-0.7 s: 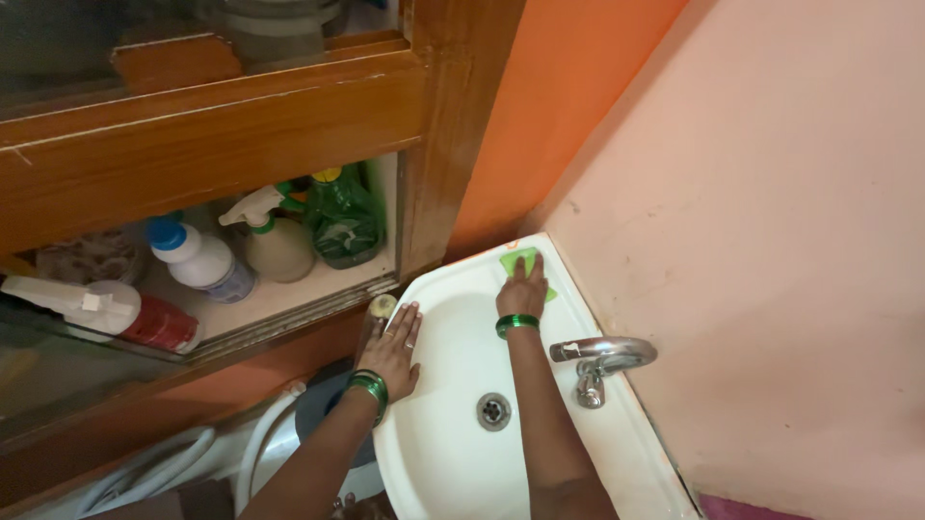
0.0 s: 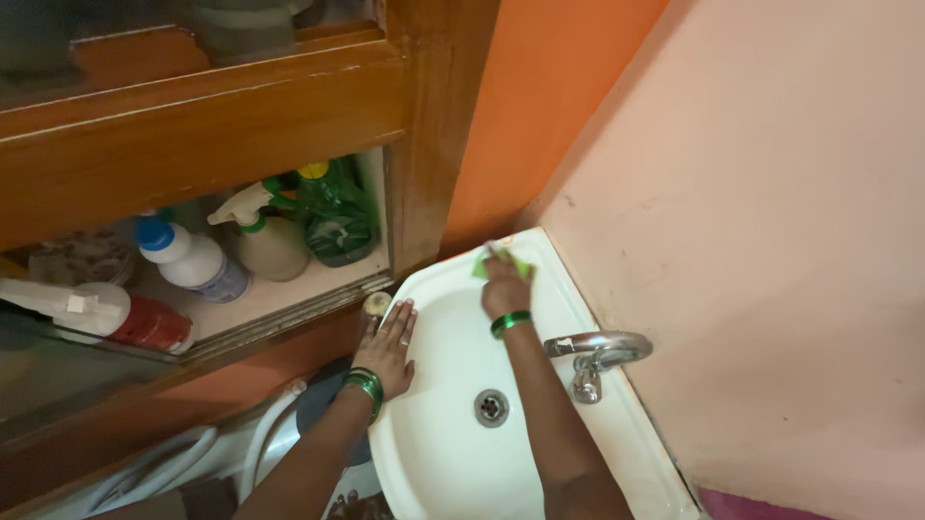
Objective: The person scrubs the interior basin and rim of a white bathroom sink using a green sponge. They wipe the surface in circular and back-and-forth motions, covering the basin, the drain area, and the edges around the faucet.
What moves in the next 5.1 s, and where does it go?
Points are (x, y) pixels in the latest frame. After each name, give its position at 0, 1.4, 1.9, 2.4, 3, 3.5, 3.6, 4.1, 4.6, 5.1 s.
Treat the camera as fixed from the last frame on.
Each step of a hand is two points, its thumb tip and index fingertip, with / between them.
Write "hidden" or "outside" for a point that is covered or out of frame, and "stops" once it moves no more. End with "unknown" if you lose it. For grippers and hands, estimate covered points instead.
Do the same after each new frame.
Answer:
green sponge: (502, 269) (544, 300) (550, 366) (595, 379) (587, 396) (571, 435) (597, 419) (595, 394) (569, 378) (586, 373)
left hand: (411, 363)/(411, 310) (412, 367)/(414, 312) (411, 395)/(409, 341) (409, 415)/(406, 360) (402, 397)/(387, 343) (400, 395)/(377, 344) stops
right hand: (496, 284)/(487, 263) (508, 326)/(546, 295) (540, 401)/(560, 367) (536, 413)/(591, 379) (538, 439)/(590, 393) (573, 461)/(573, 434) (584, 441)/(598, 416) (595, 400)/(592, 389) (566, 389)/(582, 380) (571, 375)/(597, 373)

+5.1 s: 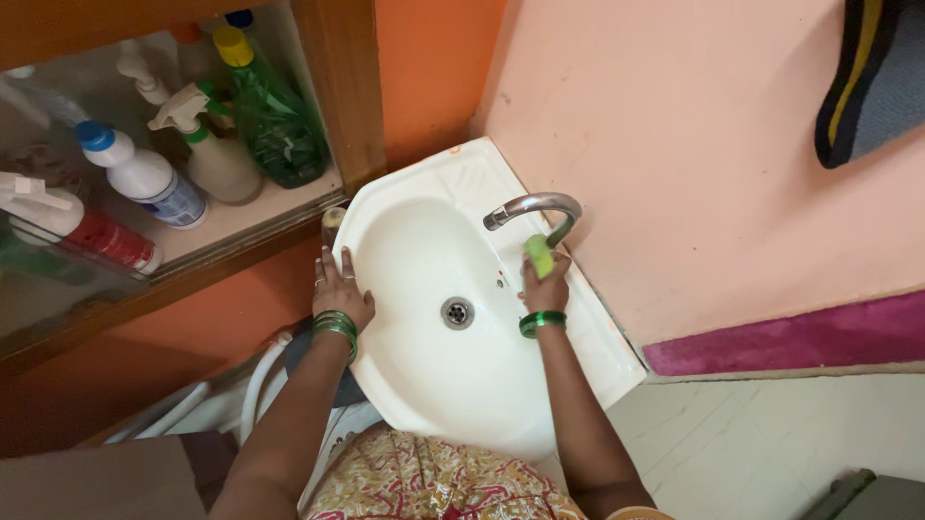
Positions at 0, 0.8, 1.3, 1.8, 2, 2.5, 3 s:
green sponge: (539, 256) (529, 262) (517, 259) stops
right hand: (525, 258)/(550, 256) (516, 272)/(534, 251) (516, 270)/(530, 251) (515, 266)/(519, 255) (511, 267)/(524, 253) stops

